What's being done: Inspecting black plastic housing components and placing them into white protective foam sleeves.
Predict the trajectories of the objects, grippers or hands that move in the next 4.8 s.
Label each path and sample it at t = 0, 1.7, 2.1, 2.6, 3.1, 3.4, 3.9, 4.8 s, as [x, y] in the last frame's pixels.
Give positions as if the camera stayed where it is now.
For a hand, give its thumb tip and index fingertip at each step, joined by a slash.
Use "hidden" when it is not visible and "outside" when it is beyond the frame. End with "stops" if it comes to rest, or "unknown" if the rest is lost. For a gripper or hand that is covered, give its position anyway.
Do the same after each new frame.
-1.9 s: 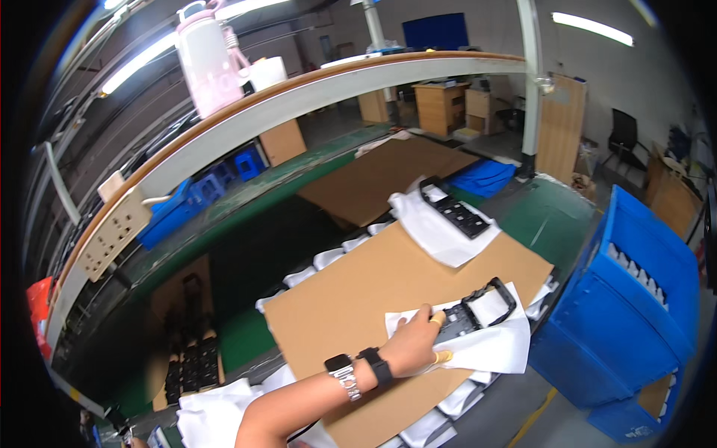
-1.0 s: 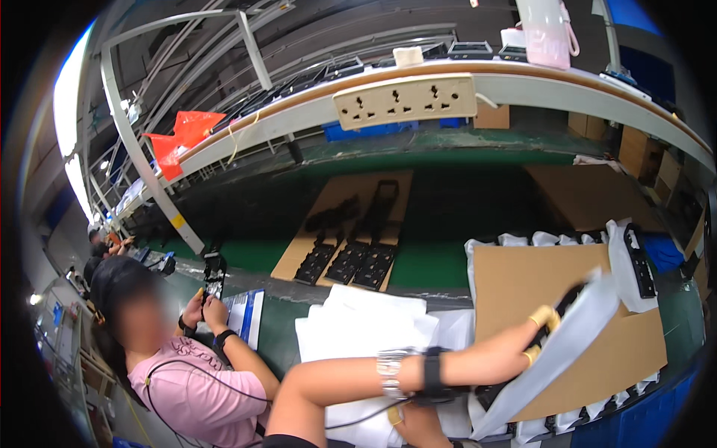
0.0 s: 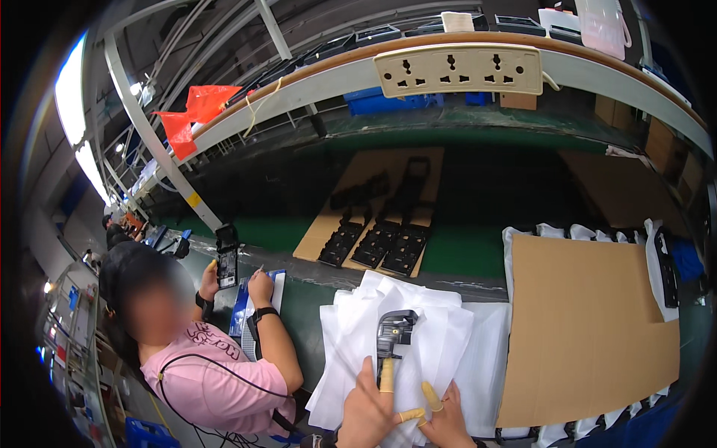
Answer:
black plastic housing: [392, 342] [332, 359] [332, 358] [341, 329] [376, 269] [324, 206] hidden hidden
white foam sleeve: [414, 353] [415, 346] [420, 349] [421, 361] [402, 370] [387, 357] [396, 344] hidden
white foam sleeve: [655, 274] [655, 274] [655, 274] [655, 274] [655, 274] [655, 274] [655, 274] [666, 264]
stack of white foam sleeves: [387, 353] [405, 352] [413, 355] [414, 366] [397, 370] [386, 356] [398, 335] hidden
left hand: [417, 409]/[385, 363] [316, 390]/[387, 371] [271, 341]/[357, 322] [293, 319]/[350, 294] [380, 313]/[359, 272] [324, 226]/[311, 215] [328, 212]/[320, 207] [664, 316]/[665, 300]
right hand: [414, 413]/[421, 384] [431, 411]/[424, 384] [420, 411]/[423, 385] [416, 414]/[422, 386] [422, 414]/[422, 385] [428, 414]/[432, 384] [430, 417]/[423, 388] [466, 381]/[482, 352]

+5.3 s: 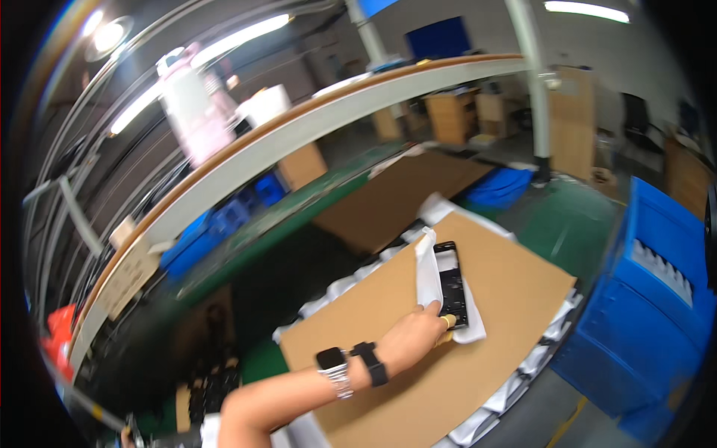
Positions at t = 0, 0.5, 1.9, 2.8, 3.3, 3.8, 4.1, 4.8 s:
black plastic housing: [450, 286] outside outside outside outside outside [211, 438] [170, 385]
white foam sleeve: [431, 282] outside outside outside outside outside outside outside
left hand: [443, 332]/[443, 328] outside outside outside outside/[174, 433] outside/[180, 435] outside/[205, 446] [177, 400]/[167, 393]

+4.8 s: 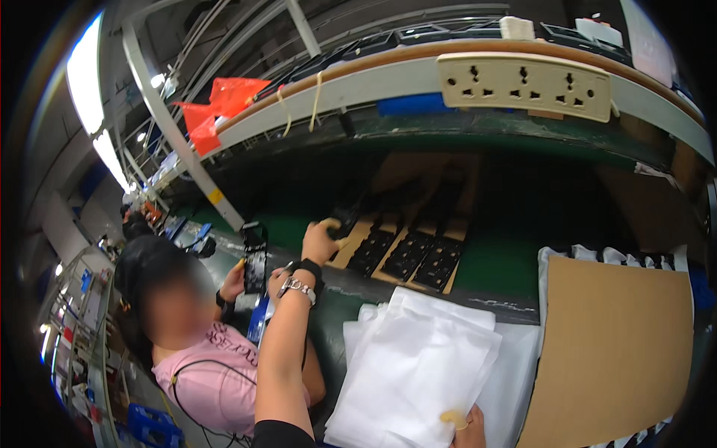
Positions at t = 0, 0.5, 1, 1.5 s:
black plastic housing: [345, 221] [349, 232] [354, 246] hidden
white foam sleeve: [414, 375] [419, 369] [406, 374] [415, 352]
stack of white foam sleeves: [412, 375] [419, 369] [406, 374] [415, 352]
left hand: [345, 241]/[337, 227] [374, 248]/[363, 232] [376, 363]/[361, 357] [375, 376]/[383, 368]
right hand: [446, 432]/[448, 414] [450, 430]/[451, 412] [442, 421]/[443, 401] [430, 418]/[436, 401]

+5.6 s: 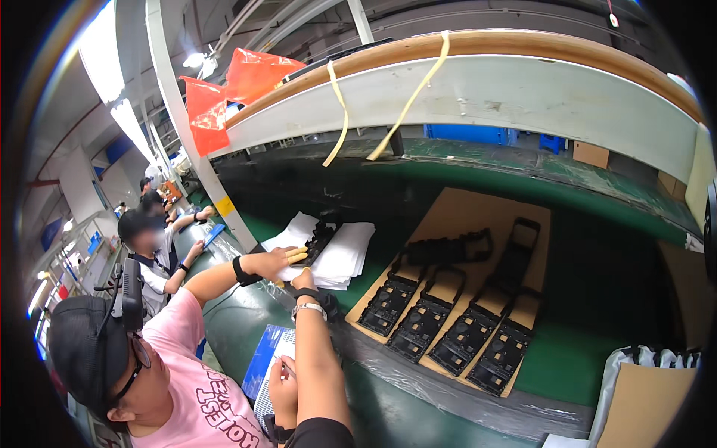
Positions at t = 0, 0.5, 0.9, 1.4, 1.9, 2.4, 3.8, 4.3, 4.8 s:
stack of white foam sleeves: [330, 252] [281, 215] stops
large brown cardboard sheet: [650, 409] [650, 409] outside [633, 440] [647, 433] hidden [692, 293] stops
left hand: [314, 264]/[289, 276] [334, 251]/[313, 255] [562, 420]/[550, 423] outside outside unknown

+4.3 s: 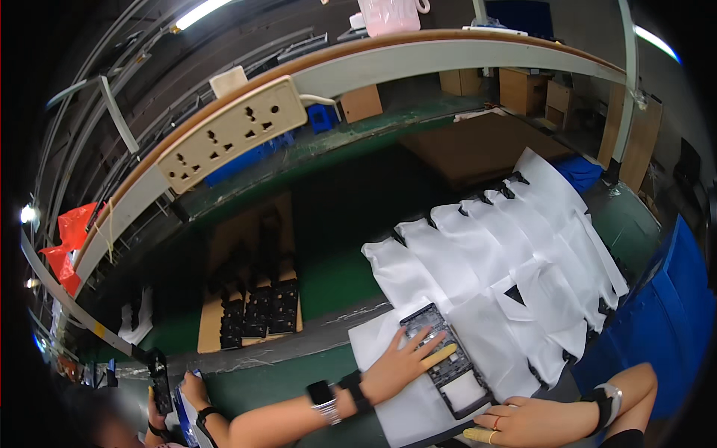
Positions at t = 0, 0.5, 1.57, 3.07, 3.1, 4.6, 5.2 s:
black plastic housing: [446, 358] [442, 353] [344, 338] [306, 321] [302, 316] [207, 326] [207, 326]
white foam sleeve: [414, 386] [406, 394] hidden [359, 358] stops
white foam sleeve: [493, 347] [493, 347] [493, 347] [493, 347] [493, 347] [493, 347] [460, 387]
left hand: [420, 366]/[453, 350] [415, 355]/[444, 337] [290, 376]/[380, 356] [282, 313]/[330, 298] [295, 317]/[329, 299] [236, 282]/[225, 276] [453, 373]/[491, 359]
right hand: [496, 446]/[479, 431] [444, 441]/[431, 420] unknown

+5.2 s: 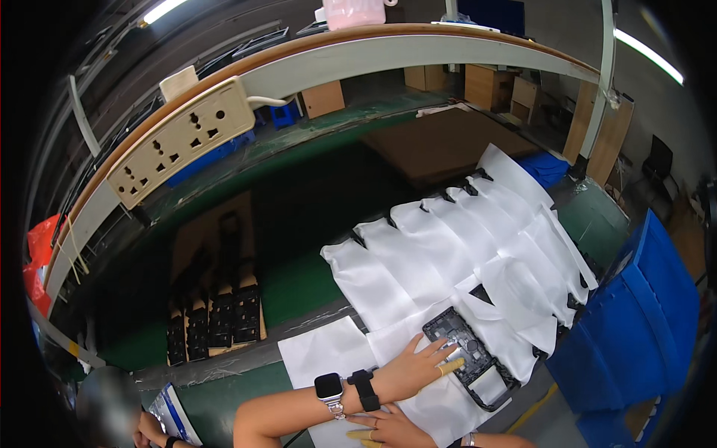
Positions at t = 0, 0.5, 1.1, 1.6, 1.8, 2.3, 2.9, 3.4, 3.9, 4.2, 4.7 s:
black plastic housing: [470, 358] [472, 355] [339, 399] [266, 447] outside [331, 409] [342, 412] [318, 389] [324, 372] [311, 370] [314, 380]
white foam sleeve: [431, 386] [439, 389] [306, 415] [320, 440] [310, 447] [350, 435] [375, 425] [343, 410] [345, 403] stops
left hand: [423, 373]/[460, 357] [442, 328]/[430, 315] [316, 350]/[324, 328] [298, 388]/[331, 366] [301, 380]/[332, 365] [358, 357]/[371, 337] [353, 358]/[368, 336] [325, 340]/[315, 312] [331, 392]/[310, 356] [323, 389]/[346, 362] [362, 386]/[345, 367]
right hand: [366, 443]/[351, 432] [367, 439]/[351, 432] [373, 437]/[355, 426] [370, 428]/[357, 403] [374, 424]/[368, 390] [385, 410]/[376, 398] [392, 406]/[377, 393] [392, 404]/[393, 391] [382, 417]/[383, 392] [380, 421]/[377, 396] [377, 420]/[374, 400]

